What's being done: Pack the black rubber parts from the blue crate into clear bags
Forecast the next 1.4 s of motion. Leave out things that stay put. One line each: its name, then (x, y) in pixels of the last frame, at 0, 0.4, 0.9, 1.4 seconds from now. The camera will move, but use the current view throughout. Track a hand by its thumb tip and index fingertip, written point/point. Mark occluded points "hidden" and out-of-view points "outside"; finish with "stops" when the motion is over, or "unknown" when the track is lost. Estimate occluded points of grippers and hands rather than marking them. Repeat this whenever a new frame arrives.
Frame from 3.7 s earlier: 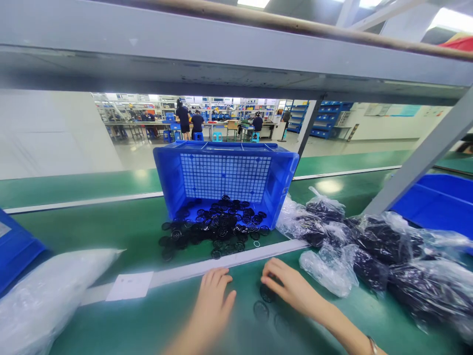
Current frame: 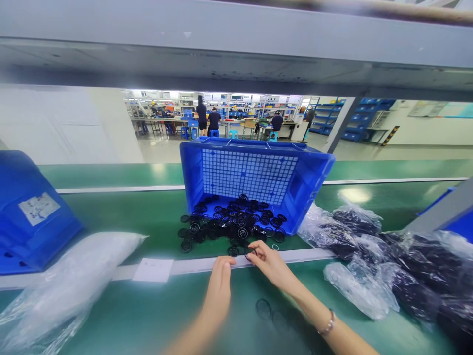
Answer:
black spoked rubber wheel: (250, 253) (244, 297) (243, 308) (243, 308)
black spoked rubber wheel: (233, 250) (233, 250) (232, 251) (248, 289)
left hand: (227, 263)/(236, 265) (221, 261)/(232, 263) (209, 255)/(221, 255) (216, 256)/(228, 262)
right hand: (248, 254)/(247, 251) (244, 293)/(245, 294) (234, 253)/(229, 252) (251, 273)/(242, 272)

